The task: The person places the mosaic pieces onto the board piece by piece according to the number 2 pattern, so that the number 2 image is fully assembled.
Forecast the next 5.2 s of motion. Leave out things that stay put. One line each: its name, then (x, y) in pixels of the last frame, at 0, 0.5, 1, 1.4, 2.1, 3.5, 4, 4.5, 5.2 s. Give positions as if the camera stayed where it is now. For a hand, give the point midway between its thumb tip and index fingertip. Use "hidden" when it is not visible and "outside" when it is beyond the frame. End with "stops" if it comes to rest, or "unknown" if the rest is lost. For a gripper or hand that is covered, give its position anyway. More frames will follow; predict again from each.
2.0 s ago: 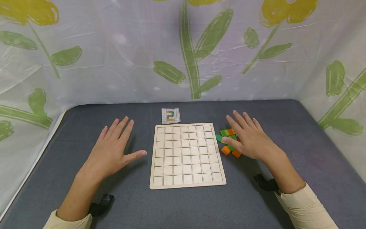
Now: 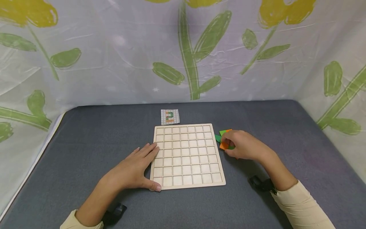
orange square tile: (225, 144) (214, 143) (199, 141) (190, 138) (182, 137) (176, 137) stops
right hand: (221, 149) (212, 144) (198, 143) (189, 140) (180, 139) (190, 134) (228, 134) (232, 134) (222, 131)

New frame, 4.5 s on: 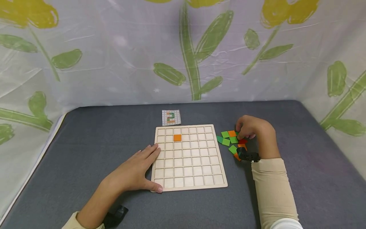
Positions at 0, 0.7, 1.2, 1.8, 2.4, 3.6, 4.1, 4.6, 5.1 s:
light green square tile: (225, 134) (225, 134) (221, 131) (216, 130) (207, 133) (191, 137) (188, 136) (186, 136) (185, 138)
right hand: (233, 135) (224, 132) (220, 131) (214, 128) (205, 131) (189, 135) (187, 135) (185, 135) (183, 136)

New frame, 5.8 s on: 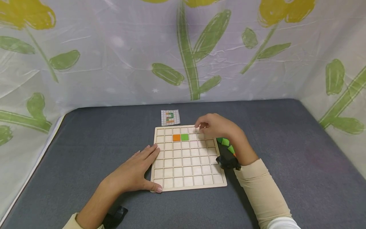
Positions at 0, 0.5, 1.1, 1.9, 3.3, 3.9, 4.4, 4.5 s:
dark green quarter-circle tile: (237, 133) (236, 133) (236, 132) (236, 130) (217, 132) (208, 133) (201, 135) (200, 135)
right hand: (196, 130) (234, 134) (232, 133) (230, 128) (214, 130) (206, 131) (199, 133) (198, 133)

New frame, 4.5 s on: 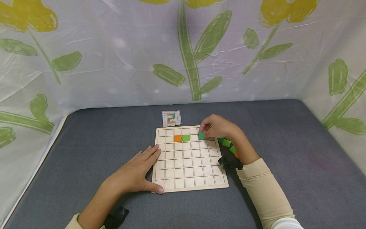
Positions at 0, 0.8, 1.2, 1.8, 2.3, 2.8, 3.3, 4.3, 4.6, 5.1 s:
dark green quarter-circle tile: (201, 136) (196, 136) stops
light green square tile: (233, 149) (233, 149) (233, 149) (233, 149) (233, 149) (231, 148) (224, 138) (221, 137) stops
dark green quarter-circle tile: (221, 140) (221, 140) (221, 140) (221, 140) (221, 140) (220, 138) (218, 128) stops
light green square tile: (226, 143) (226, 143) (226, 143) (226, 143) (226, 143) (225, 142) (220, 133) stops
light green square tile: (234, 141) (234, 141) (234, 141) (234, 141) (234, 141) (233, 141) (229, 134) hidden hidden hidden
orange square tile: (230, 135) (230, 135) (230, 135) (230, 135) (230, 135) (231, 134) (226, 128) (222, 124) stops
orange square tile: (236, 155) (236, 155) (236, 155) (236, 155) (236, 155) (237, 154) (229, 144) stops
orange square tile: (243, 147) (243, 147) (243, 147) (243, 147) (243, 147) (239, 146) (234, 139) hidden hidden hidden
red tile: (243, 141) (243, 141) (243, 141) (243, 141) (243, 141) (239, 139) (233, 131) hidden hidden hidden
right hand: (199, 134) (193, 134) (190, 135) (231, 141) (245, 143) (238, 151) (231, 139) (219, 139) (218, 138) (219, 135)

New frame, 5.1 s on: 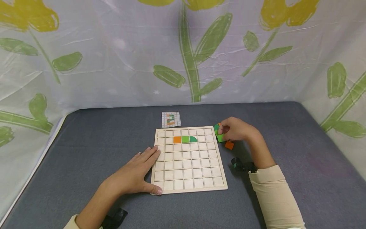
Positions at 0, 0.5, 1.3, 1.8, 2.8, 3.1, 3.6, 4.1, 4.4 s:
light green square tile: (221, 138) (216, 137) (205, 142) (198, 144) (194, 147) stops
right hand: (218, 137) (214, 136) (204, 139) (197, 142) (193, 144) (199, 136) (214, 127) (215, 132) (214, 132)

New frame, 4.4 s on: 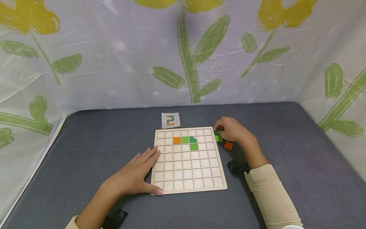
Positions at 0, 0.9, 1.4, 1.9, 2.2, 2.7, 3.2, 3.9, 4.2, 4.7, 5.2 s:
dark green quarter-circle tile: (217, 133) (218, 134) (217, 135) (211, 141) (209, 144) (202, 149) (199, 150) (194, 154) stops
right hand: (213, 132) (215, 131) (215, 133) (210, 138) (207, 141) (201, 147) (198, 147) (192, 152) (192, 153) (192, 154) (195, 148)

